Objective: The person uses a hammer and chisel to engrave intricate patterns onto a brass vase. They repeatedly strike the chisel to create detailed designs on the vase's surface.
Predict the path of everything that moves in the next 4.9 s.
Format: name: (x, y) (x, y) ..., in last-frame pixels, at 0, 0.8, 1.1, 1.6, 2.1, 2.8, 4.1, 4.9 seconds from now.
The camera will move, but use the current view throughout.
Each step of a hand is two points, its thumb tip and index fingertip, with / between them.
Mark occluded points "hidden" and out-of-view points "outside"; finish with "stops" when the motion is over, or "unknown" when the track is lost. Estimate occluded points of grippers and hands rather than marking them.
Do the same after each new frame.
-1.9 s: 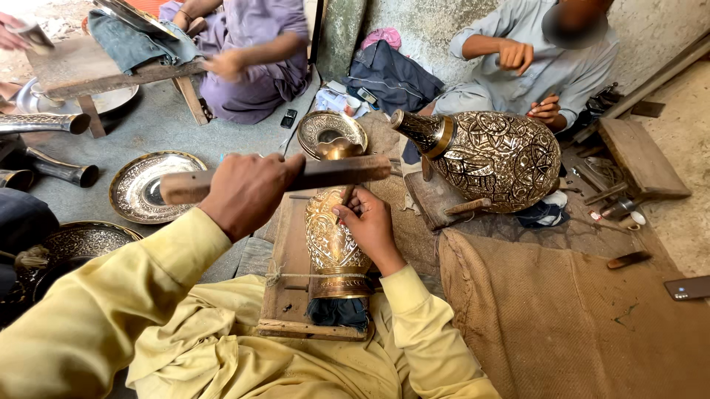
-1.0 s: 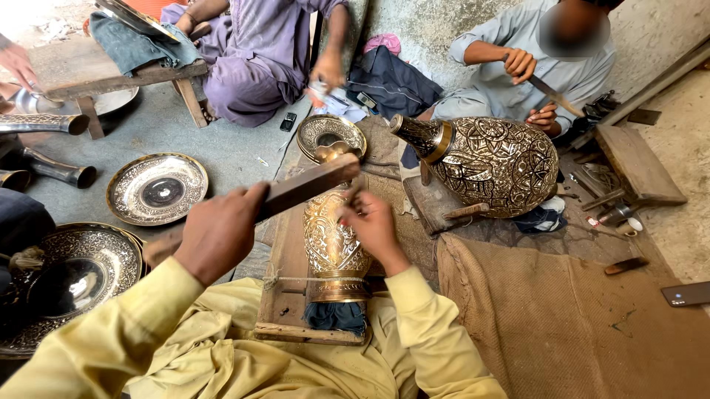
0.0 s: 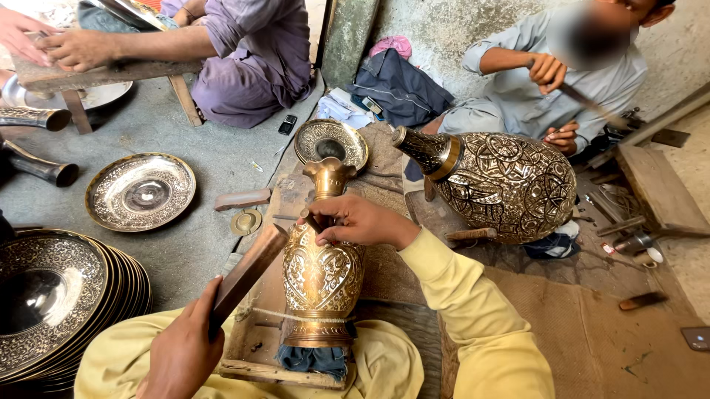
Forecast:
wooden striking stick: (222, 305) (191, 278) (218, 279) (214, 268) (223, 250) (218, 219) (228, 217) (241, 217)
small metal chisel with red band: (316, 226) (310, 235) (310, 233) (311, 231) (321, 230) (324, 224) (330, 220) (332, 219)
left hand: (215, 329)/(219, 274) (218, 281)/(196, 241) (220, 287)/(204, 243) (213, 281)/(211, 236) (221, 256)/(221, 212) (238, 238)/(223, 210) (235, 228)/(228, 198) (241, 219)/(250, 173)
right hand: (317, 244)/(300, 225) (316, 256)/(303, 233) (318, 254)/(307, 235) (316, 252)/(309, 232) (321, 250)/(315, 231) (323, 245)/(316, 226) (328, 239)/(322, 221) (332, 237)/(325, 220)

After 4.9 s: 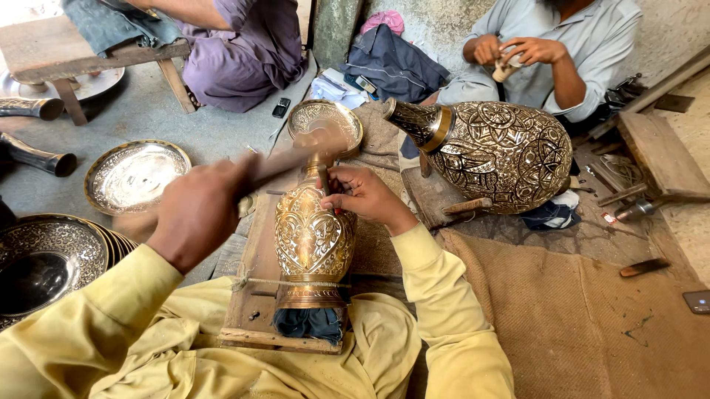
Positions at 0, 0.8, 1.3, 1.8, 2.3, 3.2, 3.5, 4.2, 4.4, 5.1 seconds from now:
wooden striking stick: (235, 181) (227, 155) (239, 161) (246, 159) (249, 160) (249, 162) (247, 162) (293, 135) (306, 124) (295, 143)
small metal chisel with red band: (325, 186) (335, 187) (336, 187) (338, 189) (341, 191) (349, 189) (348, 193) (356, 193) (357, 194) (365, 197)
left hand: (235, 184)/(241, 138) (233, 178)/(238, 125) (233, 184)/(246, 137) (236, 175)/(258, 133) (240, 169)/(258, 146) (255, 157)/(269, 138) (261, 158)/(273, 150) (284, 145)/(298, 130) (284, 142)/(300, 128) (317, 144)/(319, 145)
right hand: (325, 203)/(318, 188) (331, 204)/(328, 190) (331, 205)/(327, 190) (332, 206)/(330, 190) (336, 204)/(333, 191) (341, 203)/(341, 189) (342, 203)/(342, 188) (347, 204)/(348, 190) (349, 204)/(350, 190) (356, 205)/(359, 192)

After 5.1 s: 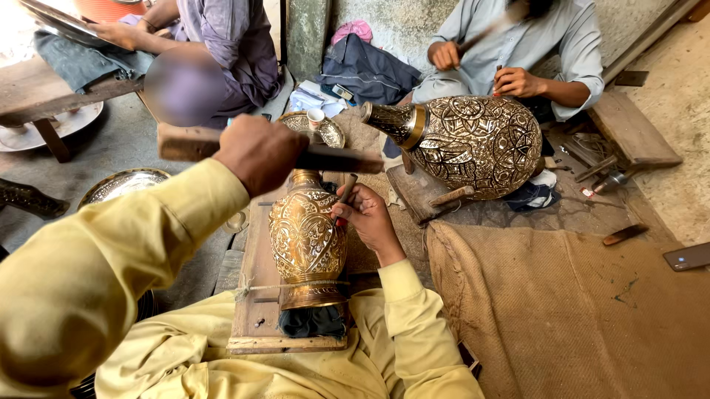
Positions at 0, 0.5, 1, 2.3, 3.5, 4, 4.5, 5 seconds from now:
wooden striking stick: (270, 152) (274, 153) (293, 138) (325, 131) (366, 139) (359, 135) (265, 207) (275, 232)
small metal chisel with red band: (345, 197) (344, 199) (352, 199) (359, 206) (364, 212) (362, 217) (371, 214) (369, 199)
small engraved golden brass vase: (307, 227) (307, 227) (307, 227) (307, 227) (307, 227) (307, 227) (313, 222) (324, 221)
left hand: (292, 151)/(294, 152) (299, 146)/(303, 146) (325, 145)/(324, 140) (355, 147)/(353, 146) (372, 154)/(368, 154) (377, 147)/(374, 143) (291, 224)/(275, 201) (289, 231)/(289, 223)
right hand: (337, 206)/(339, 193) (338, 206)/(340, 194) (342, 206)/(345, 195) (348, 209)/(356, 202) (352, 212)/(362, 208) (352, 214)/(362, 211) (366, 207)/(366, 203) (364, 196)/(359, 188)

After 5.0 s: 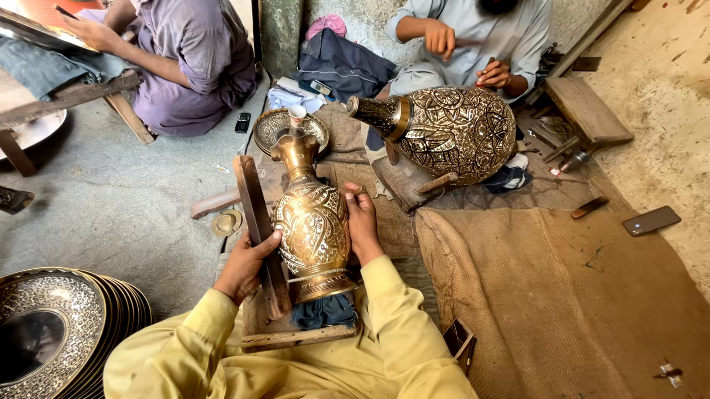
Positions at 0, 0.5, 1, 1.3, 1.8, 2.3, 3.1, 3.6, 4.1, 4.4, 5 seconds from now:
wooden striking stick: (262, 236) (248, 265) (243, 191) (287, 144) (300, 155) (311, 151) (329, 151) (335, 126) (297, 164) (300, 159) (317, 150)
small metal chisel with red band: (354, 196) (353, 208) (343, 207) (341, 206) (342, 205) (343, 209) (343, 209) stops
left hand: (277, 233)/(276, 225) (274, 301)/(265, 278) (228, 212)/(240, 163) (258, 152)/(292, 109) (308, 153)/(310, 152) (315, 156)/(315, 159) (306, 163)/(312, 155) (310, 165)/(315, 118) (307, 165)/(307, 170) (302, 163)/(303, 162) (293, 164)/(296, 156)
right hand: (349, 193)/(343, 186) (343, 208)/(352, 191) (329, 207)/(343, 197) (328, 211)/(342, 189) (329, 209)/(343, 198) (330, 211)/(344, 200) (329, 213)/(343, 203) (331, 212)/(347, 201) (331, 213)/(345, 202) stops

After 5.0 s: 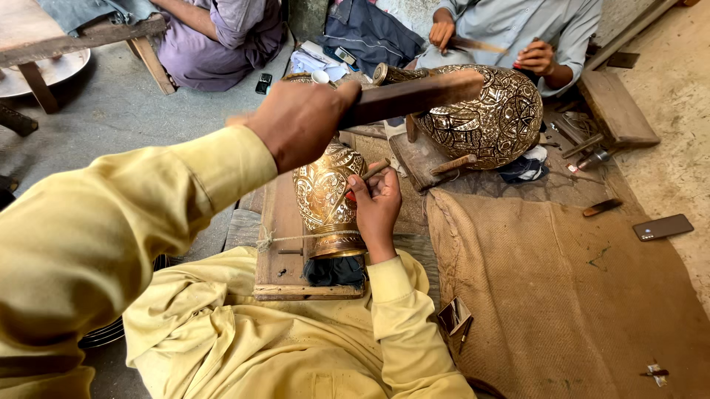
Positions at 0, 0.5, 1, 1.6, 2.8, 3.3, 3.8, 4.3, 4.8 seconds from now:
wooden striking stick: (357, 106) (344, 113) (335, 117) (329, 138) (335, 143) (307, 161) (283, 172) (271, 172) (271, 155)
small metal chisel with red band: (364, 177) (364, 179) (364, 179) (361, 183) (360, 184) (353, 192) (373, 216) (385, 196) (368, 192)
left hand: (333, 118)/(336, 111) (324, 122)/(329, 115) (319, 123)/(322, 115) (329, 136)/(330, 124) (315, 144)/(334, 118) (297, 164)/(306, 146) (304, 191)/(301, 178) (293, 208)/(272, 178) (269, 164)/(286, 127)
right hand: (353, 177)/(367, 169) (352, 178)/(365, 170) (351, 180)/(364, 173) (348, 181)/(363, 175) (344, 185)/(358, 181) (347, 185)/(359, 188) (365, 219)/(368, 193) (375, 195)/(388, 181) (355, 191)/(370, 182)

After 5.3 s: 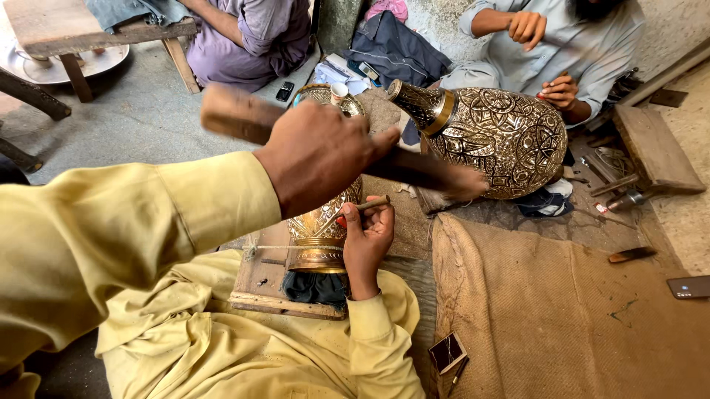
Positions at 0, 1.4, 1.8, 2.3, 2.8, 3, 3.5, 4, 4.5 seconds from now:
wooden striking stick: (344, 150) (300, 143) (334, 158) (335, 167) (324, 181) (338, 185) (335, 189) (323, 196) (311, 203)
small metal chisel with red band: (362, 208) (357, 212) (357, 211) (356, 210) (356, 213) (355, 213) (349, 218) (346, 222) (345, 225)
left hand: (365, 161)/(372, 136) (337, 161)/(344, 139) (337, 166)/(349, 139) (327, 171)/(344, 142) (317, 187)/(342, 149) (315, 189)/(346, 150) (313, 198)/(339, 160) (304, 205)/(332, 164) (303, 208)/(327, 169)
right hand: (349, 206)/(364, 199) (346, 207)/(363, 200) (346, 208)/(361, 201) (344, 209)/(359, 203) (342, 210)/(356, 209) (343, 211)/(356, 207) (343, 213)/(354, 210) (343, 215)/(355, 207) (345, 216)/(356, 213)

